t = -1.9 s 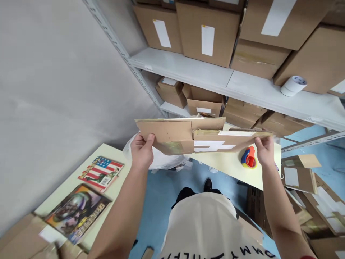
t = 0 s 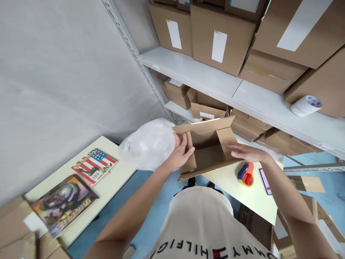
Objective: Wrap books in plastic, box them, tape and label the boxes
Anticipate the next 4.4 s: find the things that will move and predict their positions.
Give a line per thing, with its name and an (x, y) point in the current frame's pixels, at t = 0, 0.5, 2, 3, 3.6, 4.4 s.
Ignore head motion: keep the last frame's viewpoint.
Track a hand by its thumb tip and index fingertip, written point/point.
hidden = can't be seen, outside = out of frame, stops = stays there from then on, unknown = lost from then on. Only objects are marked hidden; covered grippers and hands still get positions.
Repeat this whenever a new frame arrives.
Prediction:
brown cardboard box with white labels: (206, 147) (206, 151) (216, 153) (209, 159) (207, 157) (218, 161)
left hand: (193, 148)/(185, 134) (187, 185)/(191, 157) (199, 143)/(197, 128) (199, 146)/(202, 137) (222, 175)/(230, 165) (229, 174)/(239, 163)
right hand: (230, 157)/(225, 148) (229, 156)/(227, 153) (232, 165)/(239, 154) (223, 171)/(231, 165) (227, 173)/(229, 163) unknown

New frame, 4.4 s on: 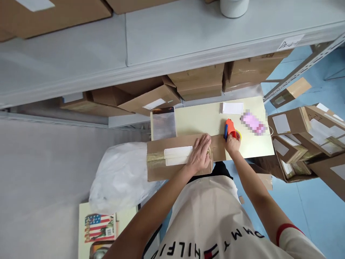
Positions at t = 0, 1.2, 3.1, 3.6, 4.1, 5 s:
brown cardboard box with white labels: (183, 157) (167, 173) (184, 159) (183, 159) (188, 156) (186, 157)
blue and orange tape dispenser: hidden (161, 168) (149, 182) (143, 189) (224, 164) (241, 164)
left hand: (208, 154)/(210, 138) (150, 164)/(156, 157) (152, 156)/(159, 147) (178, 171)/(162, 147) (188, 167)/(170, 145) (224, 171)/(218, 150)

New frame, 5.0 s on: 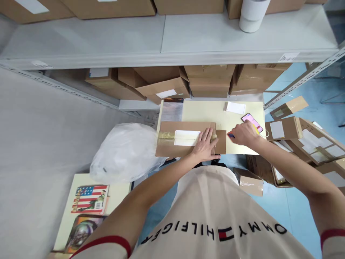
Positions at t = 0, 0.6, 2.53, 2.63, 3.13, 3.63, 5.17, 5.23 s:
brown cardboard box with white labels: (188, 140) (188, 138) (191, 123) (192, 122) (189, 125) (194, 130) (197, 131) (197, 133)
blue and orange tape dispenser: (237, 134) (241, 132) (234, 145) stops
left hand: (220, 157)/(218, 139) (217, 148)/(225, 135) (166, 111)/(168, 109) (167, 119)/(169, 114) (157, 124)/(157, 111) (155, 120)/(151, 108) (178, 153)/(167, 126) (179, 151)/(166, 126)
right hand: (225, 135)/(233, 137) (249, 131)/(251, 134) unknown

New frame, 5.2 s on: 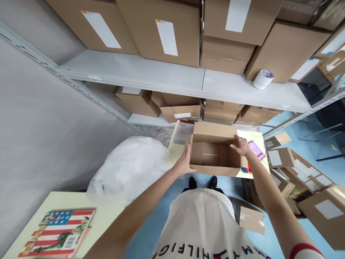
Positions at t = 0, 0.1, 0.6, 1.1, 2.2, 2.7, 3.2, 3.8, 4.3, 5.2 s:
brown cardboard box with white labels: (215, 151) (214, 152) (216, 150) (218, 148) (219, 144) (220, 144) (220, 144) (219, 147) (221, 151) (218, 147)
book wrapped in plastic: (184, 133) (184, 133) (184, 133) (184, 133) (181, 131) (181, 130) (172, 126) (154, 119) (208, 122) (223, 135)
left hand: (196, 171)/(190, 144) (196, 169)/(189, 144) (198, 168)/(191, 147) (197, 165)/(193, 148) (179, 142)/(175, 138) (179, 142)/(178, 141) unknown
right hand: (230, 144)/(234, 136) (230, 143)/(233, 136) (233, 153)/(243, 141) (228, 166)/(246, 156) (199, 164)/(193, 152) (197, 164)/(192, 152) (198, 164)/(190, 152) (198, 168)/(192, 147) (235, 168)/(245, 150) (238, 158)/(245, 148)

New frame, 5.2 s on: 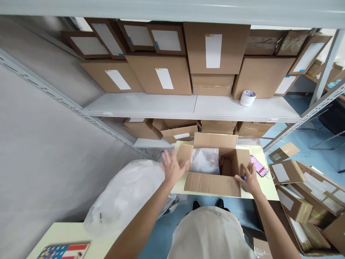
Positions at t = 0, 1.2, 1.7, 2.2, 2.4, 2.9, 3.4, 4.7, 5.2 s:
brown cardboard box with white labels: (214, 165) (213, 159) (214, 159) (213, 164) (211, 164) (210, 163) (210, 164) (206, 165) (206, 165)
blue and orange tape dispenser: (244, 178) (244, 178) (244, 178) (244, 178) (244, 178) (244, 178) (246, 170) (211, 154) (211, 158)
left hand: (188, 160)/(177, 151) (191, 165)/(192, 156) (196, 164)/(188, 142) (193, 167)/(197, 152) (194, 167)/(193, 153) (206, 180)/(204, 159) (208, 179)/(203, 159) (208, 156)/(208, 160) (186, 161)/(184, 167)
right hand: (236, 175)/(244, 164) (235, 166)/(241, 153) (234, 154)/(238, 145) unknown

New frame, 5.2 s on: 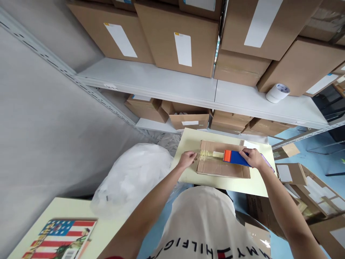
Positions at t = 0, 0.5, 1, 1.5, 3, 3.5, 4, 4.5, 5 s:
brown cardboard box with white labels: (223, 160) (223, 160) (226, 159) (226, 156) (229, 155) (221, 149) (215, 144) (224, 155) (221, 155)
blue and orange tape dispenser: (236, 158) (236, 159) (250, 155) (275, 158) (270, 164) (264, 169) (267, 167) stops
left hand: (198, 153)/(196, 159) (199, 154)/(196, 148) (215, 174)/(210, 147) (235, 176)/(230, 152) (225, 157)/(221, 144) unknown
right hand: (239, 150)/(244, 158) (240, 152)/(243, 160) (241, 150)/(244, 157) (259, 154)/(262, 162) (263, 174)/(261, 168) (251, 175)/(249, 173) (235, 156)/(238, 145) (246, 150)/(242, 147) (240, 155)/(240, 151)

